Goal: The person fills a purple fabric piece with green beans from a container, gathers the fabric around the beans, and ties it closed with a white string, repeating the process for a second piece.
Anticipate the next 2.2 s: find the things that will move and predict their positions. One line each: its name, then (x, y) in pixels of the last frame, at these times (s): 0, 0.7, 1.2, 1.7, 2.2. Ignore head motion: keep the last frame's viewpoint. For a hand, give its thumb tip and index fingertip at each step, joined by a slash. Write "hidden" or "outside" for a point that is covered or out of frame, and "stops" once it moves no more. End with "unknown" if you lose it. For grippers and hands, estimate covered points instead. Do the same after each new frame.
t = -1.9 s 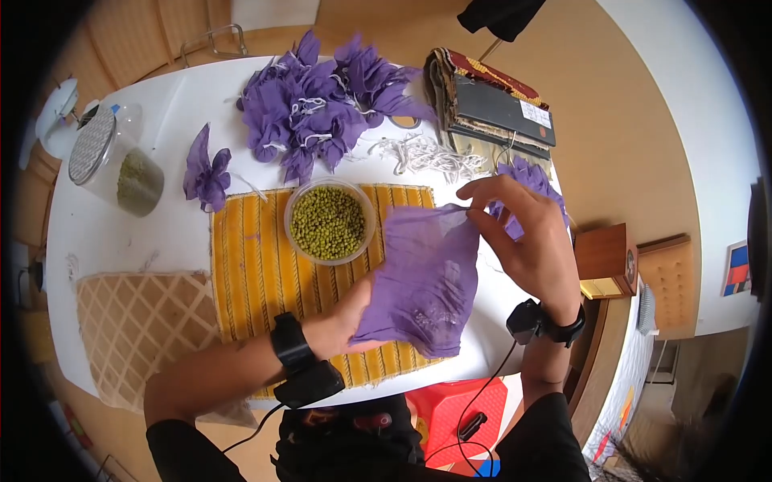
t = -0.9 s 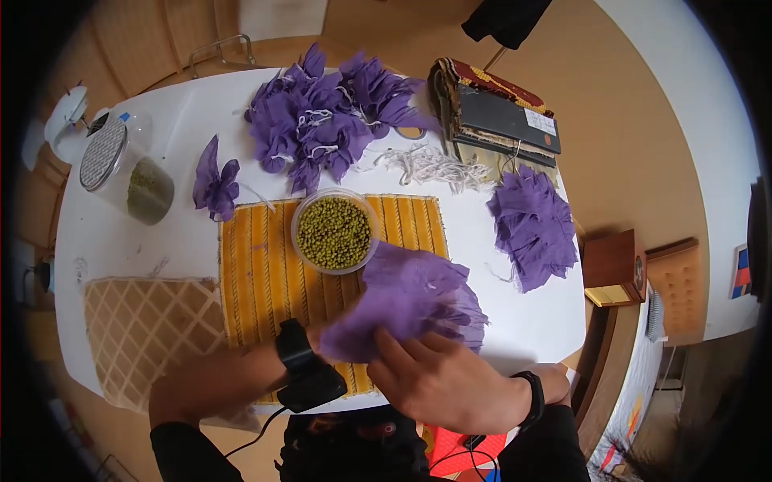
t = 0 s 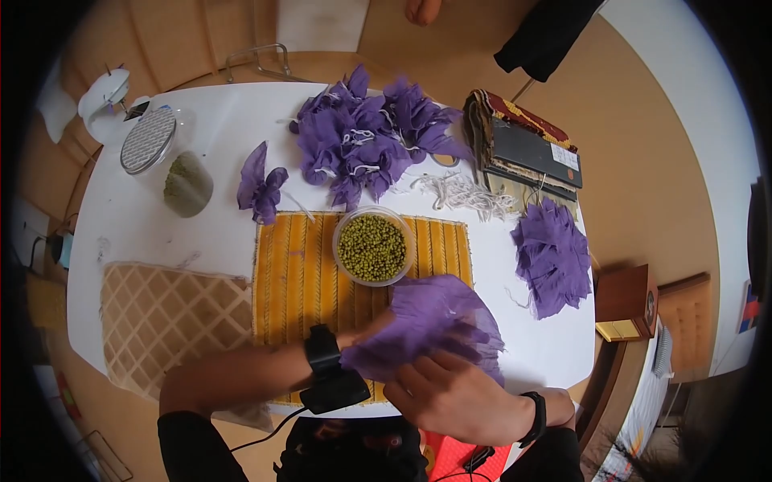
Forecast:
purple fabric piece: (432, 323) (420, 347) (420, 344) (426, 331) (416, 333)
left hand: (435, 328)/(462, 335) (497, 313)/(502, 304) (484, 318)/(490, 295) (471, 342)/(480, 313) (450, 351)/(465, 317)
right hand: (416, 401)/(409, 389) (425, 289)/(410, 265) (383, 262)/(363, 248) (397, 240)/(387, 236) (466, 309)/(456, 305)

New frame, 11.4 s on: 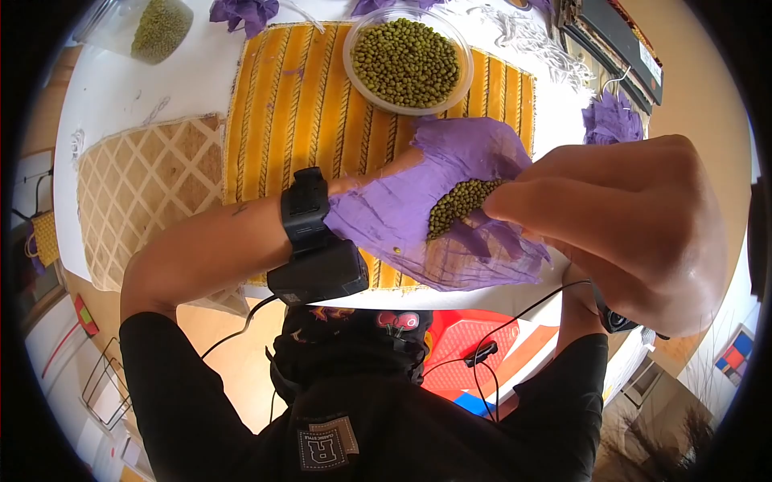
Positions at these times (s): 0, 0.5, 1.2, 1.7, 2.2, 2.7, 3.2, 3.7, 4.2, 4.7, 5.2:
purple fabric piece: hidden (422, 190) (436, 193) (441, 210) (446, 210) (443, 209) (440, 209) (439, 209) (438, 207) (436, 191) (453, 193)
right hand: (529, 233)/(518, 210) (455, 289)/(445, 275) (514, 284)/(522, 265) (432, 81)/(404, 55) (460, 60)/(443, 48) (556, 247)/(519, 234) (553, 236)/(530, 213) (548, 253)/(538, 222) (560, 260)/(537, 215) (470, 293)/(469, 277) (514, 255)/(528, 250)

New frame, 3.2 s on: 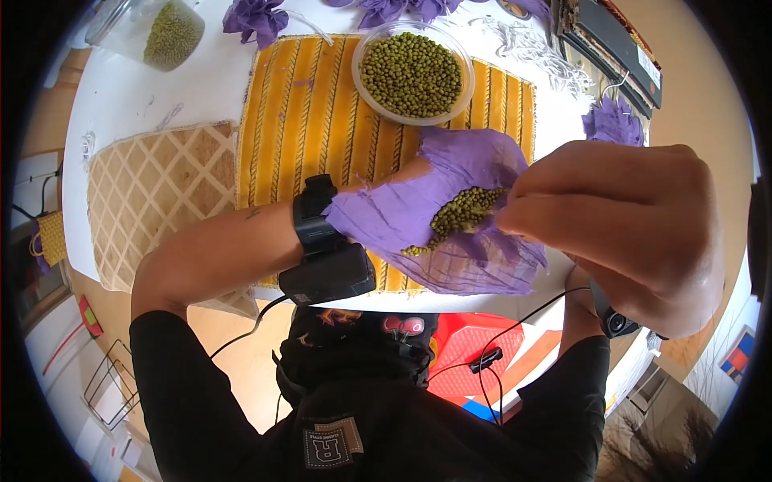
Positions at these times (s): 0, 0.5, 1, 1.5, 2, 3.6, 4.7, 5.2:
purple fabric piece: (444, 214) (442, 215) (442, 213) (440, 197) (455, 198) (467, 193) (497, 186) (538, 187)
left hand: (516, 242)/(547, 195) (473, 241)/(499, 196) (495, 231)/(519, 194) (479, 231)/(498, 200) (482, 230)/(509, 206) (471, 230)/(495, 200) (519, 172)/(538, 200) (527, 176)/(546, 187)
right hand: (548, 236)/(525, 215) (543, 252)/(532, 222) (556, 259)/(532, 216) (472, 293)/(471, 278) (514, 256)/(526, 251) (516, 115)/(527, 102) (526, 184)/(525, 146) (569, 178)/(568, 141)

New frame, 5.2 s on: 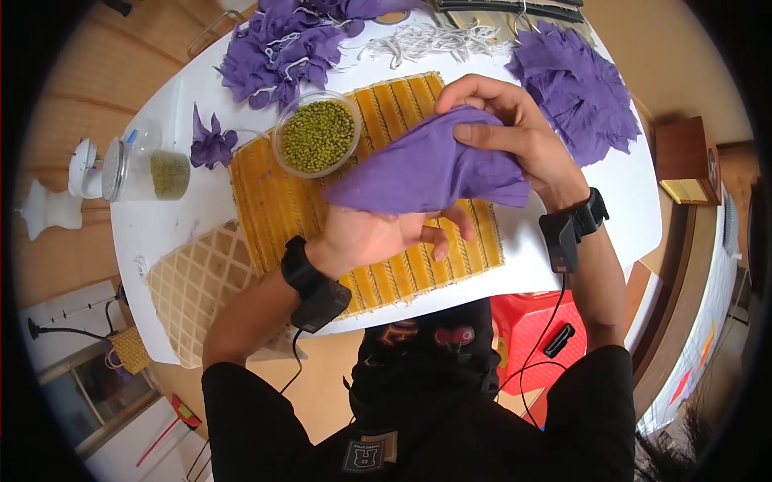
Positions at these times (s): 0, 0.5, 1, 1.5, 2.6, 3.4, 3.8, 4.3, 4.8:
purple fabric piece: (434, 166) (429, 197) (420, 211) (382, 171) (418, 235) (447, 196) (442, 186) (453, 186) (458, 181)
left hand: (405, 166)/(459, 158) (458, 255)/(469, 215) (468, 264)/(461, 226) (417, 163)/(405, 217) (442, 253)/(454, 262) (456, 229)/(458, 243) (450, 208)/(446, 172) (442, 213)/(445, 222) (439, 204)/(451, 217)
right hand: (459, 140)/(438, 110) (430, 181)/(410, 165) (429, 179)/(416, 160) (419, 210)/(405, 167) (407, 273)/(374, 227) (425, 188)/(444, 179) (426, 160)/(459, 159) (416, 167)/(452, 166) (419, 163)/(460, 166)

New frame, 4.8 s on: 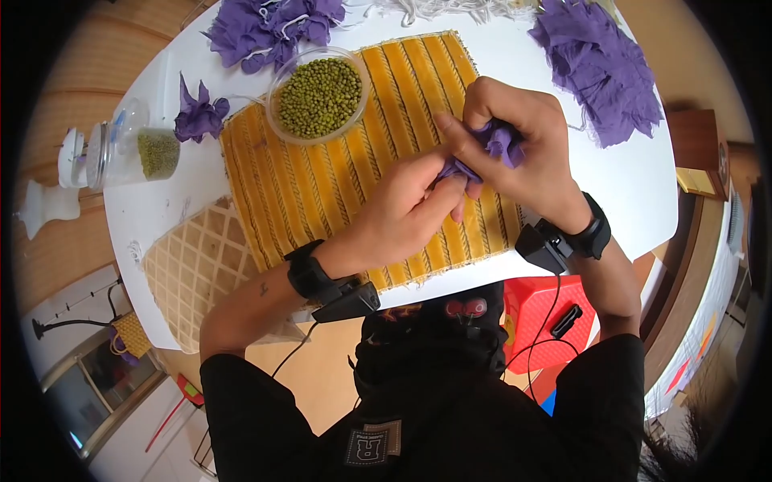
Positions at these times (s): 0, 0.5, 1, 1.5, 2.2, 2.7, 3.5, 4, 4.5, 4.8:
purple fabric piece: (485, 152) (481, 146) (452, 161) (471, 142) (445, 146) (450, 120) (448, 165) (476, 212) (483, 225) (470, 178)
left hand: (461, 177)/(473, 192) (461, 172)/(465, 201) (448, 153)/(445, 188) (462, 152)/(456, 190) (432, 142)/(446, 168) (426, 139)/(418, 178) (435, 127)/(437, 173) (406, 211)/(405, 192) (417, 213)/(410, 208) (442, 200)/(425, 202)
right hand: (442, 129)/(490, 135) (442, 119)/(474, 113) (428, 159)/(440, 137) (444, 107)/(473, 129) (446, 187)/(401, 121) (443, 196)/(407, 162) (467, 153)/(468, 140) (430, 184)/(431, 219) (440, 175)/(425, 210) (495, 42)/(489, 63)

